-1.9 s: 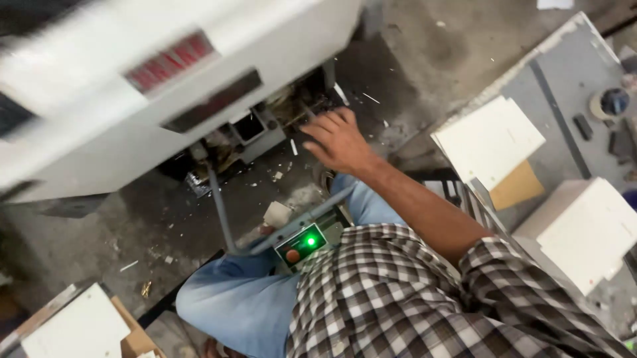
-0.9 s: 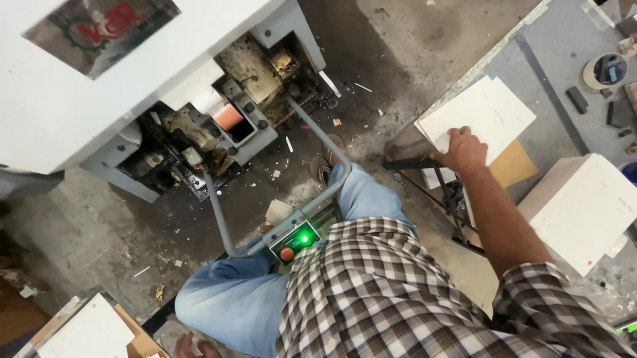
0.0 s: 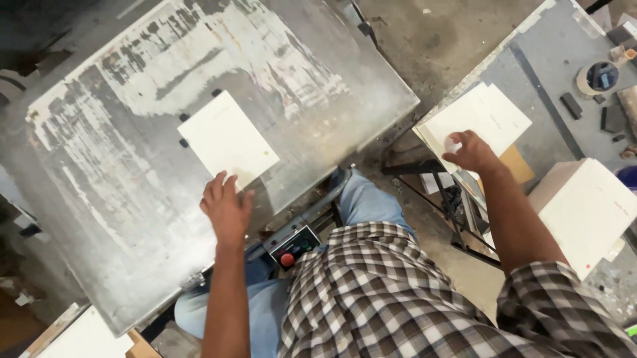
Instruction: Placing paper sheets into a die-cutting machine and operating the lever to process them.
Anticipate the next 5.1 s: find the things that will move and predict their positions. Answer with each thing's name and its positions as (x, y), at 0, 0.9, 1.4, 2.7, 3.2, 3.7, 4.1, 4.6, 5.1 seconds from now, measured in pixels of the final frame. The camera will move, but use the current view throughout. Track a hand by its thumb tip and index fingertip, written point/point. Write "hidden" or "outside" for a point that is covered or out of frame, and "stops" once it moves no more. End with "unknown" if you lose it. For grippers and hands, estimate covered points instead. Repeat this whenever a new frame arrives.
white printed paper sheet: (228, 140) (78, 251) outside hidden hidden hidden outside stops
white printed paper sheet: (472, 129) (248, 154) (198, 165) hidden hidden hidden (122, 56) (214, 151) (136, 242)
white printed paper sheet: hidden (466, 137) (466, 137) (466, 137) (465, 127) (464, 133) (469, 133) (479, 86) (248, 150)
left hand: (250, 193)/(238, 178) (150, 254)/(148, 227) outside unknown
right hand: (445, 158)/(450, 140) (310, 164)/(287, 152) (267, 173)/(245, 164) (368, 142)/(374, 125) (431, 160)/(447, 139) (439, 160)/(446, 144) (467, 149)/(464, 145) (490, 112)/(495, 105) (293, 168)/(272, 155)

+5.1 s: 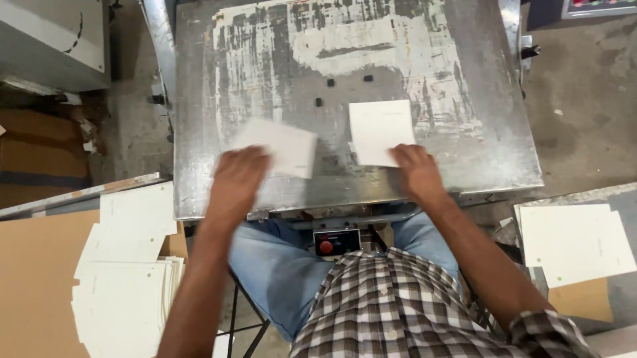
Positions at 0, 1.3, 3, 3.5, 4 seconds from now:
white printed paper sheet: (274, 149) (122, 305) stops
white printed paper sheet: (382, 132) (349, 127) hidden hidden (362, 122)
white printed paper sheet: (569, 241) (569, 241) (577, 230) (577, 232) (572, 238)
left hand: (249, 173)/(262, 157) (217, 309)/(208, 294) unknown
right hand: (403, 169)/(394, 148) (348, 159)/(355, 134) (529, 242)/(551, 231) (532, 247)/(550, 236) (582, 252)/(579, 246)

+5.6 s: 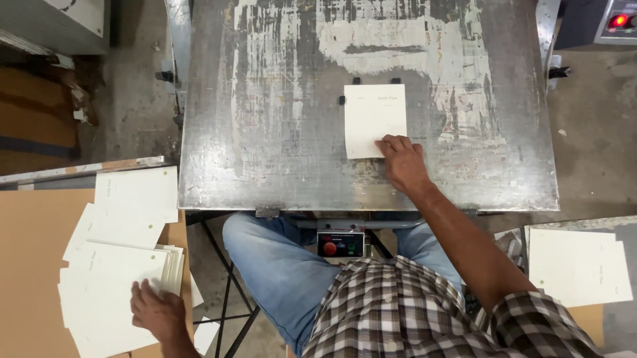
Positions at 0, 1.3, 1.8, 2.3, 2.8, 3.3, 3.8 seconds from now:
white printed paper sheet: (114, 296) hidden hidden hidden (139, 291) stops
white printed paper sheet: (375, 120) hidden hidden hidden (391, 98) (383, 115) (129, 168)
white printed paper sheet: (575, 265) (575, 265) (579, 256) (577, 255) (569, 254) (628, 172) (394, 130)
right hand: (391, 160)/(380, 143) (499, 222)/(520, 210) (529, 259)/(554, 250) (535, 261)/(550, 252) (585, 271)/(586, 269) (612, 213)/(618, 207) (406, 174)/(397, 152)

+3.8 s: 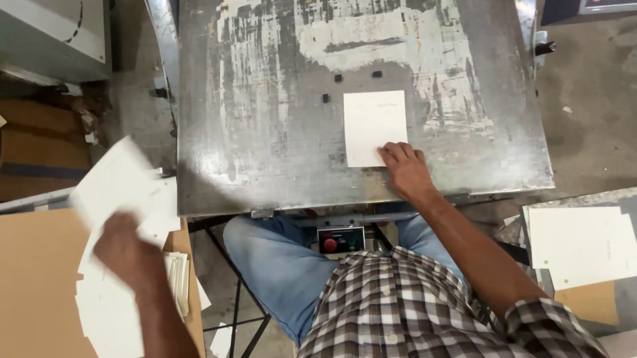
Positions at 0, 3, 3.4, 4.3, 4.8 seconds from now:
white printed paper sheet: (117, 187) hidden (136, 292) (136, 292) hidden
white printed paper sheet: (375, 128) hidden (365, 53) (317, 125) (104, 305)
white printed paper sheet: (577, 244) (574, 238) (579, 238) (450, 104) (360, 121)
left hand: (138, 234)/(141, 224) (216, 246)/(212, 232) (305, 179)/(310, 163) (299, 148)/(313, 133) (125, 308)/(124, 300)
right hand: (392, 170)/(381, 150) (525, 248)/(549, 234) (537, 249)/(550, 236) (459, 162)/(451, 142) (383, 160)/(370, 142)

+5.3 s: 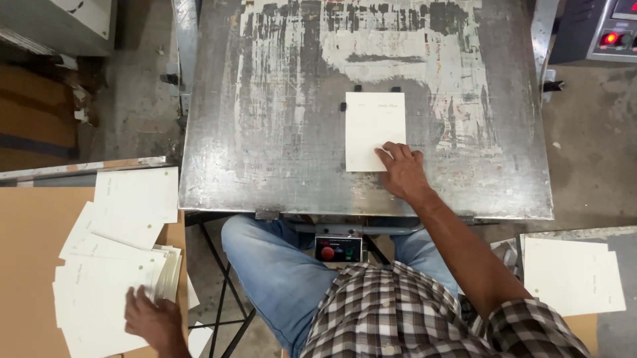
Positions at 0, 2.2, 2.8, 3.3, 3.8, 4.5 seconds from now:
white printed paper sheet: (111, 303) hidden hidden (129, 292) (129, 292) hidden
white printed paper sheet: (375, 131) hidden (406, 107) (389, 122) (217, 153) (118, 296)
white printed paper sheet: (567, 273) (592, 266) outside (593, 148) (402, 133) (387, 127)
right hand: (386, 172)/(379, 151) (538, 271)/(541, 265) outside (581, 194)/(573, 196) (408, 172)/(399, 155) (395, 168)/(387, 153)

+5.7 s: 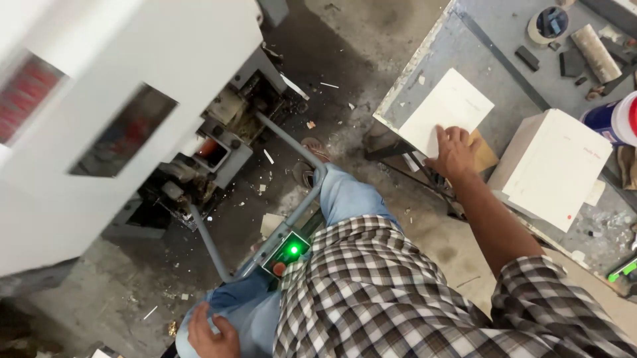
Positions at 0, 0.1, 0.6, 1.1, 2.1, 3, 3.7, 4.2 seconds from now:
white printed paper sheet: hidden hidden hidden hidden (175, 164) (175, 164) (186, 156) (145, 164)
white printed paper sheet: (447, 112) (447, 115) (454, 81) (303, 179) (230, 202) (278, 195) (337, 118) (295, 112)
left hand: (214, 314)/(205, 304) (215, 313)/(205, 303) (232, 295)/(227, 284) (266, 250)/(230, 227) (207, 240)/(198, 226) (235, 216)/(238, 206) (227, 186)/(206, 172) (122, 189)/(122, 189)
right hand: (427, 164)/(444, 122) (430, 162)/(440, 131) (478, 94)/(472, 88) (366, 153)/(353, 155) (274, 170)/(267, 161) (320, 185)/(307, 174) (372, 135)/(364, 130) (332, 128)/(327, 123)

